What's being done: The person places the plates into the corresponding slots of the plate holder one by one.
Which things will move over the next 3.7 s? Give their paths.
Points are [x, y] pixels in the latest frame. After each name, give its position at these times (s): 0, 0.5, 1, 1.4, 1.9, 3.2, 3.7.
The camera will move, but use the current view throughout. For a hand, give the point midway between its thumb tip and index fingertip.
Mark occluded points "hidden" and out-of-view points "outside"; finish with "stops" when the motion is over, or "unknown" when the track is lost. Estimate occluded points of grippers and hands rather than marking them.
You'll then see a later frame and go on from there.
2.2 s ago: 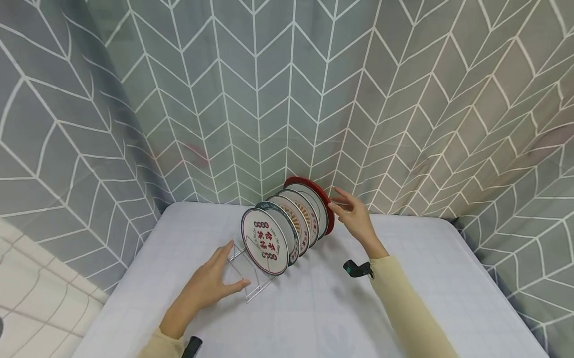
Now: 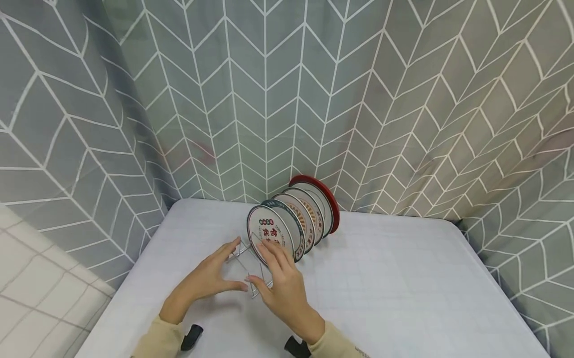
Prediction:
wire plate rack with patterned plates: [280, 242] [279, 243] [286, 244] [293, 247] [299, 250] [308, 256] [305, 255]
left hand: [241, 264] [240, 265] [249, 273] [260, 280] [271, 283] [297, 301] [291, 300]
right hand: [249, 263] [247, 259] [259, 268] [274, 276] [294, 280] [324, 287] [318, 289]

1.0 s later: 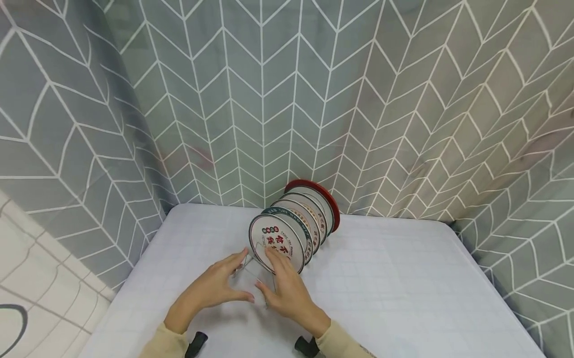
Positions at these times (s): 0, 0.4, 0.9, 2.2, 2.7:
wire plate rack with patterned plates: [284, 247] [291, 249] [296, 252] [306, 258] [303, 257]
left hand: [248, 275] [259, 283] [269, 286] [296, 302] [289, 301]
right hand: [258, 270] [272, 278] [292, 282] [321, 288] [316, 291]

